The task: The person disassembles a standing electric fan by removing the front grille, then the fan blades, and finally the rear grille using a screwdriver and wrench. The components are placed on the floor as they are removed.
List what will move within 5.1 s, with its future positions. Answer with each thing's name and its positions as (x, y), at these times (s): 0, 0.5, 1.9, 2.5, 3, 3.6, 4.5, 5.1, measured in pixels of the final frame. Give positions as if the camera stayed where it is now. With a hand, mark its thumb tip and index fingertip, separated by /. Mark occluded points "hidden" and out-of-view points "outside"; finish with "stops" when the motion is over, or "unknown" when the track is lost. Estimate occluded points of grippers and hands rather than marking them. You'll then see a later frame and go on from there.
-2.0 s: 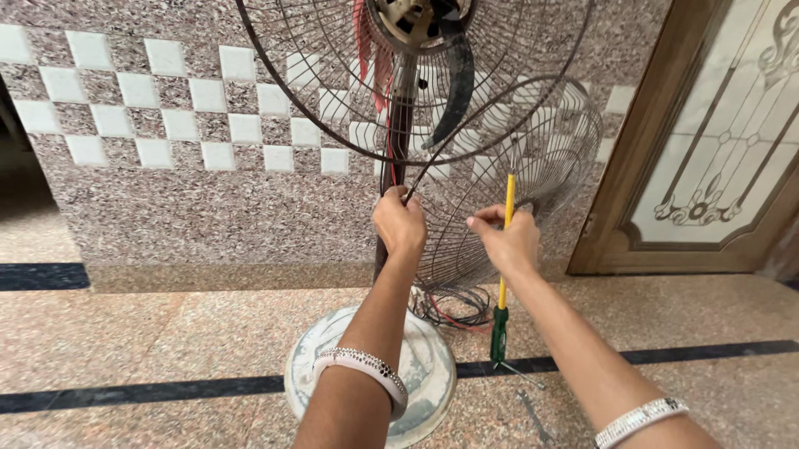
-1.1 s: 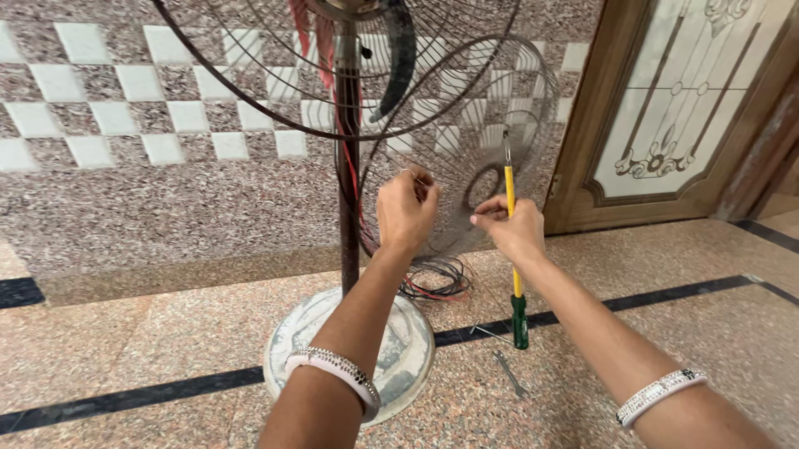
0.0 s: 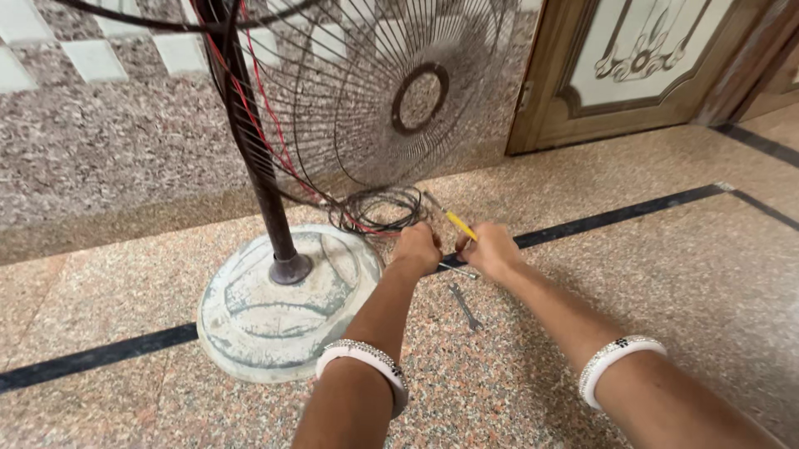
yellow screwdriver with green handle: (489, 252) (476, 276) (458, 292) (481, 286) (487, 295) (476, 297) stops
front wire fan grille: (393, 85) (393, 85) (393, 85) (393, 85) (393, 85) (393, 85) (398, 67) (397, 83)
left hand: (437, 249)/(432, 240) (422, 269)/(414, 261) (418, 303)/(418, 300) (454, 289)/(448, 277) (455, 293)/(452, 281) (450, 235)/(452, 224) (367, 127)/(274, 12) (343, 123)/(248, 16)
right hand: (461, 255)/(461, 250) (445, 273)/(447, 269) (435, 292)/(435, 277) (470, 280)/(463, 276) (470, 282)/(466, 278) (469, 195)/(468, 198) (394, 85)/(398, 106) (387, 81)/(406, 106)

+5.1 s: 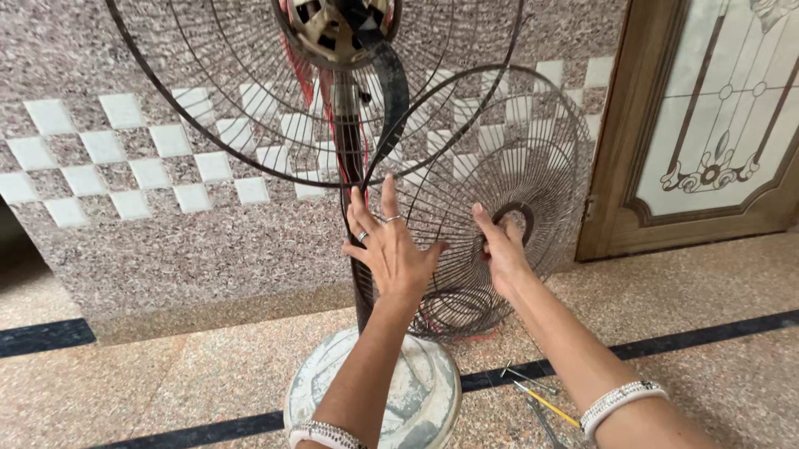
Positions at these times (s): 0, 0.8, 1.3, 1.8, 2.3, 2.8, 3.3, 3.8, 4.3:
front wire fan grille: (484, 206) (483, 220) (448, 246) (358, 273) (227, 317) (128, 373) (85, 395) (116, 415) (139, 412)
left hand: (443, 244)/(385, 176) (449, 250)/(397, 172) (408, 273)/(351, 176) (290, 290)/(212, 174) (102, 342)/outside outside (34, 426)/outside (95, 440)/(99, 379) (140, 442)/(147, 424)
right hand: (478, 209)/(490, 222) (482, 214)/(496, 233) (448, 233)/(461, 253) (350, 254)/(373, 275) (194, 300)/(214, 329) (94, 335)/(123, 373) (116, 346)/(158, 367) (161, 342)/(195, 354) (188, 386)/(201, 393)

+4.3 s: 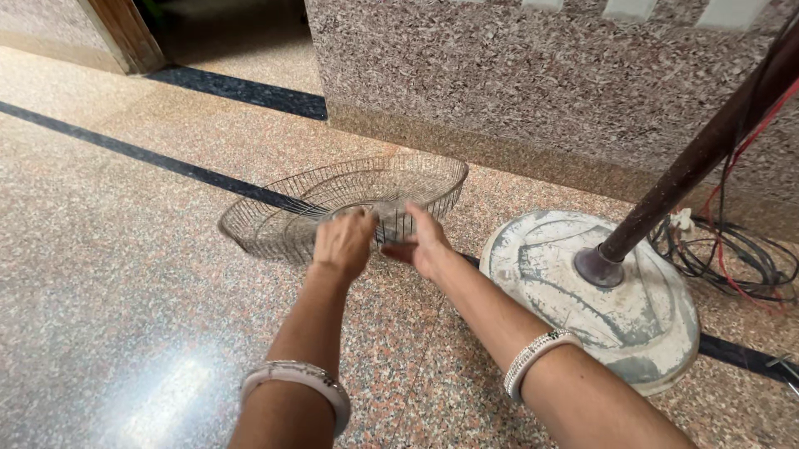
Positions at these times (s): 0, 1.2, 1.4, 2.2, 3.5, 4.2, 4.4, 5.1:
front wire fan grille: (347, 206) (353, 216) (349, 215) (350, 216) (349, 219) (345, 219) (346, 220) (360, 231)
left hand: (358, 235)/(365, 222) (383, 288)/(382, 283) (383, 290)/(383, 284) (385, 285)/(388, 284) (392, 289)/(400, 284) (393, 278)/(398, 272) (406, 278)/(409, 267) (541, 258)/(552, 236)
right hand: (409, 205)/(411, 217) (415, 269)/(425, 271) (411, 271)/(429, 272) (434, 284)/(416, 266) (438, 271)/(412, 272) (443, 268)/(412, 255) (450, 261)/(423, 247) (584, 250)/(566, 227)

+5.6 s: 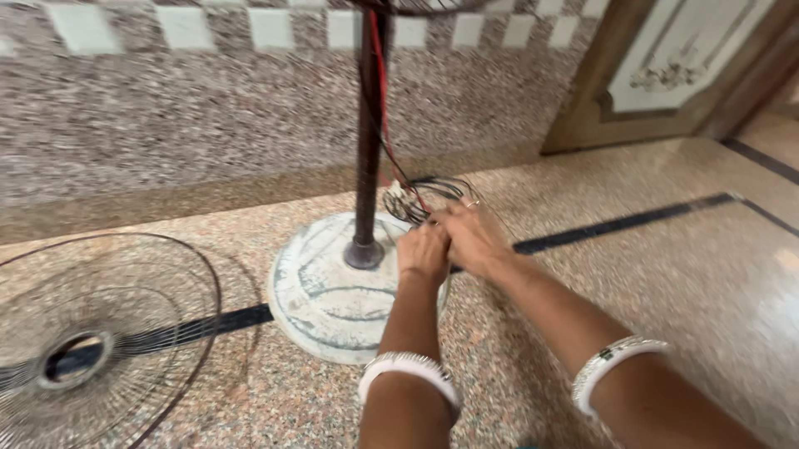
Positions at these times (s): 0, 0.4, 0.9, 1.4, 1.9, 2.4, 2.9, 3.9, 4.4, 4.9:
left hand: (438, 246)/(440, 242) (496, 252)/(499, 250) (476, 217)/(477, 205) (415, 104)/(420, 88) outside outside outside outside (514, 14)/outside (520, 132)/(529, 86)
right hand: (455, 242)/(436, 216) (523, 254)/(504, 223) (513, 213)/(500, 188) (461, 91)/(442, 66) outside outside outside outside (572, 12)/outside (591, 111)/(577, 90)

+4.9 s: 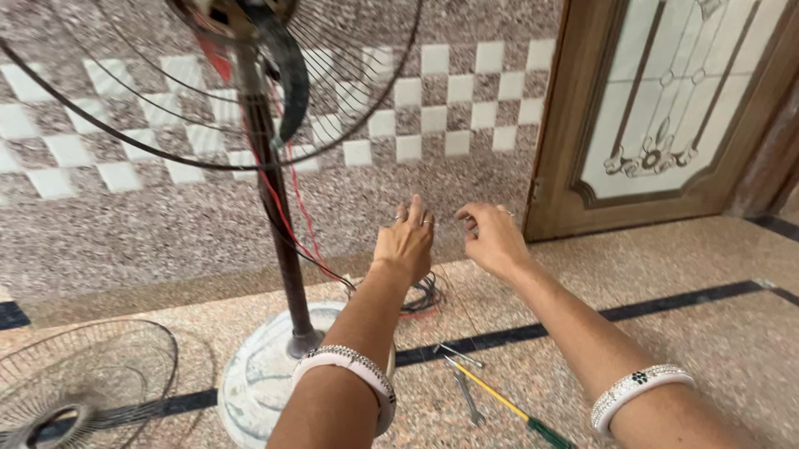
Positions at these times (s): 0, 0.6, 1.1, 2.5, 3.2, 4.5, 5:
yellow screwdriver with green handle: (506, 403) (506, 403) (506, 403) (521, 369) (466, 278) outside outside
black two-wing fan blade: (275, 37) (275, 37) (275, 37) (275, 37) (275, 37) outside outside
left hand: (420, 252)/(427, 212) (459, 321)/(464, 291) (458, 365)/(465, 334) (458, 340)/(466, 324) (372, 225)/(375, 219) outside outside
right hand: (473, 235)/(460, 217) (495, 308)/(483, 297) (491, 366)/(481, 353) (480, 340)/(487, 344) (401, 233)/(395, 224) outside/(346, 1) (303, 6)/(317, 25)

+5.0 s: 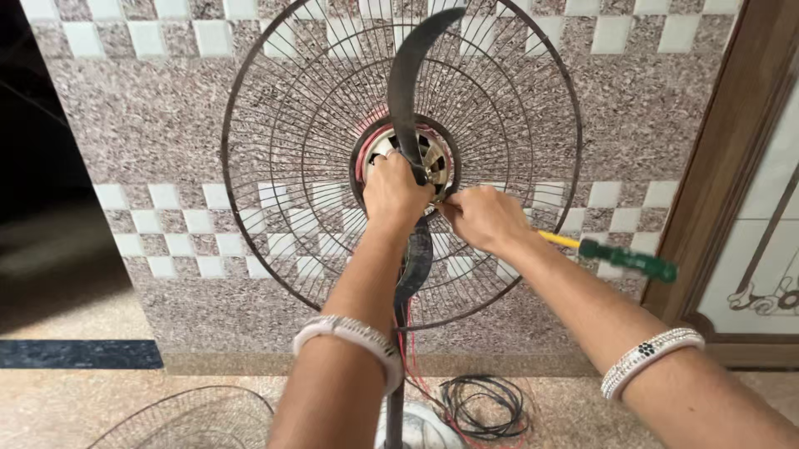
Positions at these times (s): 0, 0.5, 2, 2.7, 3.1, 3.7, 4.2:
yellow screwdriver with green handle: (552, 237) (567, 238) (567, 214) (557, 199) (564, 188) (558, 214) (559, 212)
black two-wing fan blade: (416, 172) (411, 171) (404, 179) stops
left hand: (429, 188)/(401, 169) (422, 187)/(399, 172) (418, 203)/(390, 181) stops
right hand: (441, 210)/(448, 216) (460, 205)/(460, 205) (461, 205)/(461, 203) (458, 200)/(456, 196) (456, 198)/(454, 198) (452, 197)/(448, 198) (459, 200)/(449, 196)

